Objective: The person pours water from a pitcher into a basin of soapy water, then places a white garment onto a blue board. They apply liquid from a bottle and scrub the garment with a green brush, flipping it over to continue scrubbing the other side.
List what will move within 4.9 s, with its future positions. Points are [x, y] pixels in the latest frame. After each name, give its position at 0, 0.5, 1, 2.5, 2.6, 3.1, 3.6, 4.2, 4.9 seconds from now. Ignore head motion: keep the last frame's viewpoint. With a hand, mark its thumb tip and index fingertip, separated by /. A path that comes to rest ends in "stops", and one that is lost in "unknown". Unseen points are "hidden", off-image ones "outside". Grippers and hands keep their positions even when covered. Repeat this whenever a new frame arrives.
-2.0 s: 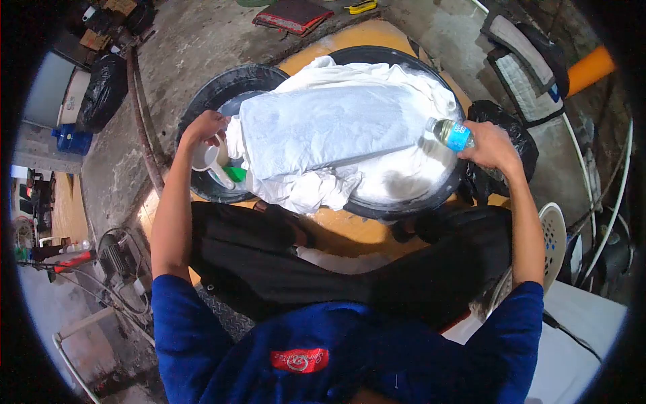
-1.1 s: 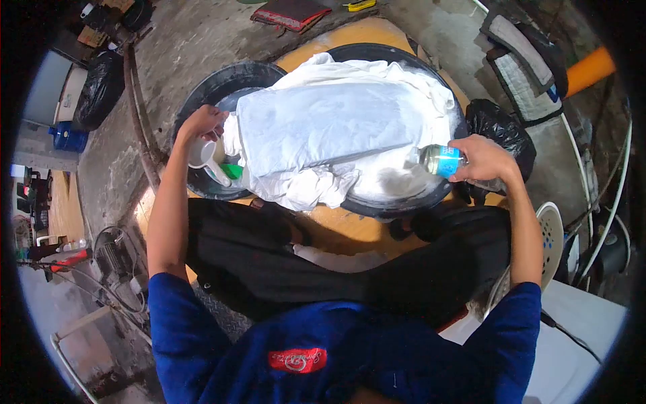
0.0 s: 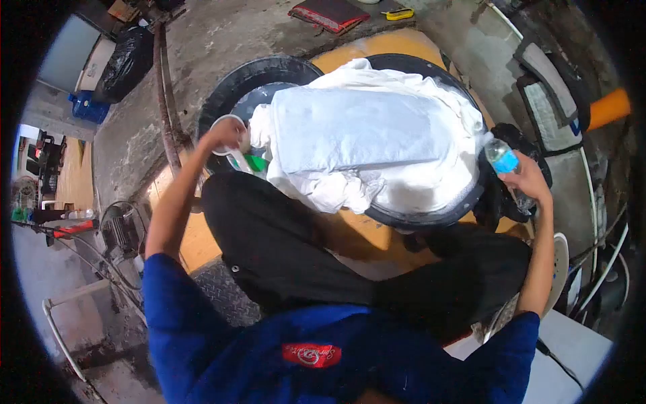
small clear bottle with blue label: [502, 158] [511, 222] hidden hidden hidden hidden hidden hidden hidden
green scrub brush: [256, 163] [240, 158] hidden [370, 94] [296, 112] [322, 108] [405, 99] [370, 114] [433, 118]
left hand: [243, 138]/[244, 136] [258, 165]/[258, 159] [266, 167]/[269, 157] [286, 108]/[287, 120] [279, 112]/[290, 125] [285, 107]/[291, 124] [287, 106]/[292, 125] [290, 101]/[292, 122] [287, 107]/[292, 125]
right hand: [504, 178]/[505, 161] [501, 221]/[508, 216] [449, 211]/[454, 207] [363, 103]/[369, 83] [322, 114]/[321, 94] [329, 118]/[329, 102] [396, 105]/[402, 94] [371, 123]/[376, 110] [428, 122]/[438, 115]

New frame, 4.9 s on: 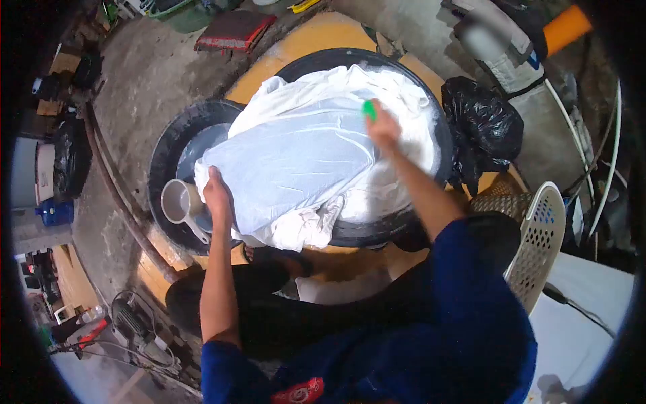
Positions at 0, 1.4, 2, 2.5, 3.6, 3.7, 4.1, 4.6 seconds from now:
green scrub brush: [370, 110] [267, 149] [356, 87] [285, 121] [361, 120] [354, 119] [358, 107] [325, 96]
right hand: [366, 118]/[374, 105] [280, 157]/[276, 138] [341, 97]/[343, 88] [292, 128]/[294, 114] [356, 133]/[360, 121] [346, 132]/[354, 115] [334, 124]/[338, 112] [325, 107]/[330, 95]

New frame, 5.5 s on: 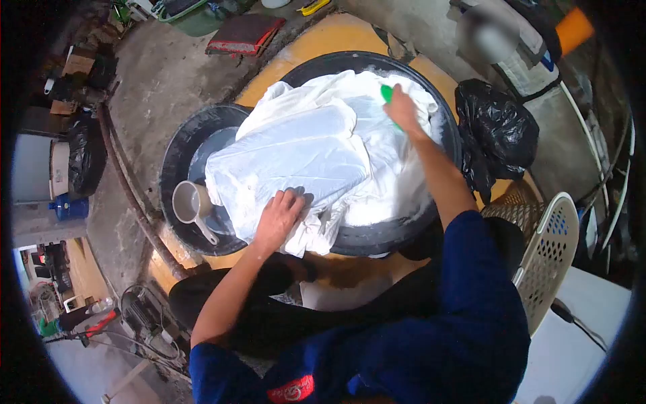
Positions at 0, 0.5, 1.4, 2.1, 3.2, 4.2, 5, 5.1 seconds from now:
green scrub brush: [389, 97] [375, 99] [376, 98] [385, 97] [356, 98] [222, 170] [256, 169] [256, 178]
left hand: [299, 216]/[301, 201] [321, 213]/[326, 200] [342, 215]/[341, 197] [332, 236]/[329, 214] [217, 168]/[228, 184] [216, 168]/[231, 176] [218, 168]/[227, 189] [216, 168]/[227, 190]
right hand: [387, 103]/[397, 91] [370, 102]/[375, 82] [373, 95]/[383, 84] [378, 96]/[386, 86] [353, 110]/[356, 101] [244, 159]/[241, 150] [269, 178]/[265, 161] [269, 187]/[265, 168]

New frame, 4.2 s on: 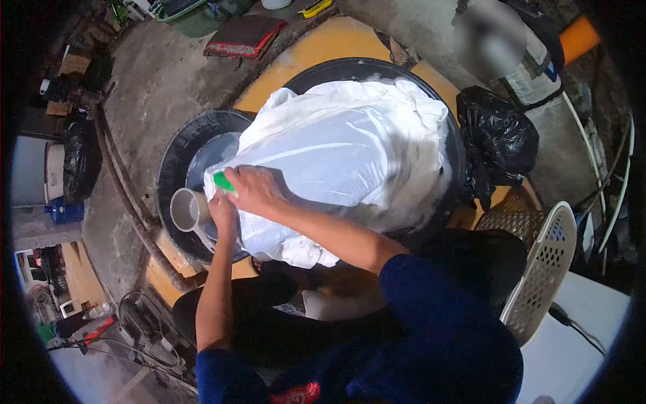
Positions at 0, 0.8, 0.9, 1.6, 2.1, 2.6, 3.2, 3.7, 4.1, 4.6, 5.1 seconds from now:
green scrub brush: [225, 182] [261, 181] [260, 190] [313, 160] [395, 192] [339, 185] [256, 176] [228, 168] [226, 160] [220, 171] [260, 143]
white garment: [312, 170] [318, 171] [313, 172] [305, 181] [308, 180] [306, 184] [309, 180] [316, 168] [313, 166] [312, 171] [313, 171]
left hand: [218, 178]/[233, 187] [220, 179]/[230, 200] [218, 179]/[230, 201] [217, 169]/[228, 191] [217, 170]/[229, 189] [217, 170]/[228, 191] [215, 173]/[228, 182] [216, 172]/[228, 184] [216, 178]/[228, 179] [213, 182]/[225, 190] [220, 177]/[231, 190]
right hand: [248, 170]/[245, 160] [274, 191]/[271, 173] [275, 199]/[270, 180] [316, 170]/[316, 157] [383, 200]/[389, 193] [359, 234]/[363, 220] [255, 189]/[268, 166] [257, 172]/[251, 150] [239, 178]/[234, 156] [235, 177]/[231, 160] [270, 152]/[273, 137]

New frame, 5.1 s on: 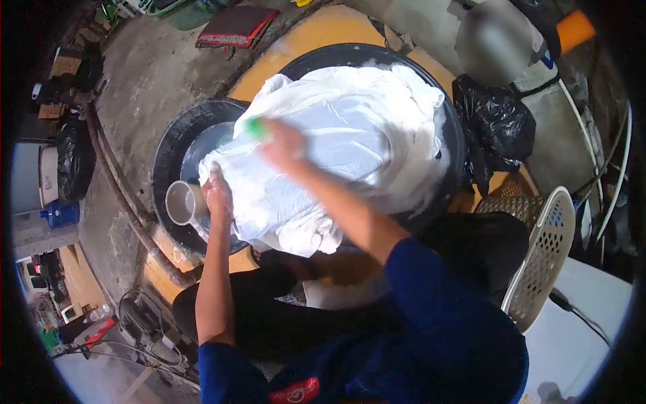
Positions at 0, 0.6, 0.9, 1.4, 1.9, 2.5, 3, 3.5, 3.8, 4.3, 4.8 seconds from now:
green scrub brush: [256, 129] [349, 114] [326, 133] [371, 119] [359, 106] [227, 159] [268, 135] [367, 115] [264, 165] [338, 140] [367, 118]
white garment: [311, 157] [298, 166] [298, 167] [302, 167] [299, 164] [311, 158] [317, 156] [302, 163] [311, 154] [302, 162] [299, 163]
right hand: [266, 138]/[269, 123] [328, 134]/[331, 117] [324, 147]/[328, 126] [362, 129]/[368, 115] [350, 118]/[358, 103] [247, 165]/[241, 145] [277, 146]/[280, 130] [359, 122]/[363, 112] [276, 173]/[274, 155] [335, 153]/[337, 135] [350, 128]/[355, 119]

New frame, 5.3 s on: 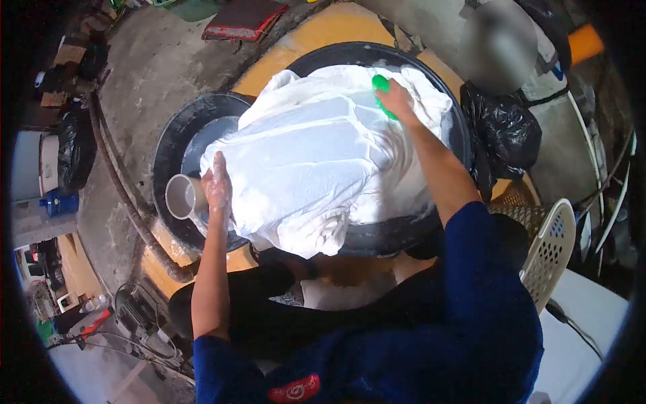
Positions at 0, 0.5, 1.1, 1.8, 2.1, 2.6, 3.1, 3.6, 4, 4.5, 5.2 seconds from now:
green scrub brush: [384, 94] [322, 100] [356, 72] [400, 115] [398, 105] [371, 80] [400, 101] [396, 121] [413, 113] [424, 145] [423, 144]
white garment: [302, 160] [298, 166] [310, 159] [306, 153] [317, 152] [313, 148] [315, 149] [317, 153] [323, 155] [325, 162] [319, 160]
left hand: [220, 158]/[227, 165] [259, 236]/[254, 236] [248, 244]/[234, 224] [196, 121]/[195, 119] [207, 111]/[204, 110] [335, 214]/[338, 201] [384, 212]/[376, 184] [397, 209]/[394, 183] [354, 233]/[353, 212] [323, 240]/[323, 220] [260, 256]/[251, 247]
right hand: [377, 91]/[387, 86] [305, 99]/[309, 82] [339, 62]/[353, 48] [388, 105]/[402, 97] [386, 97]/[398, 88] [365, 84]/[371, 68] [390, 96]/[401, 84] [390, 113]/[399, 102] [410, 117]/[417, 105] [418, 142]/[425, 128] [415, 138]/[424, 126]

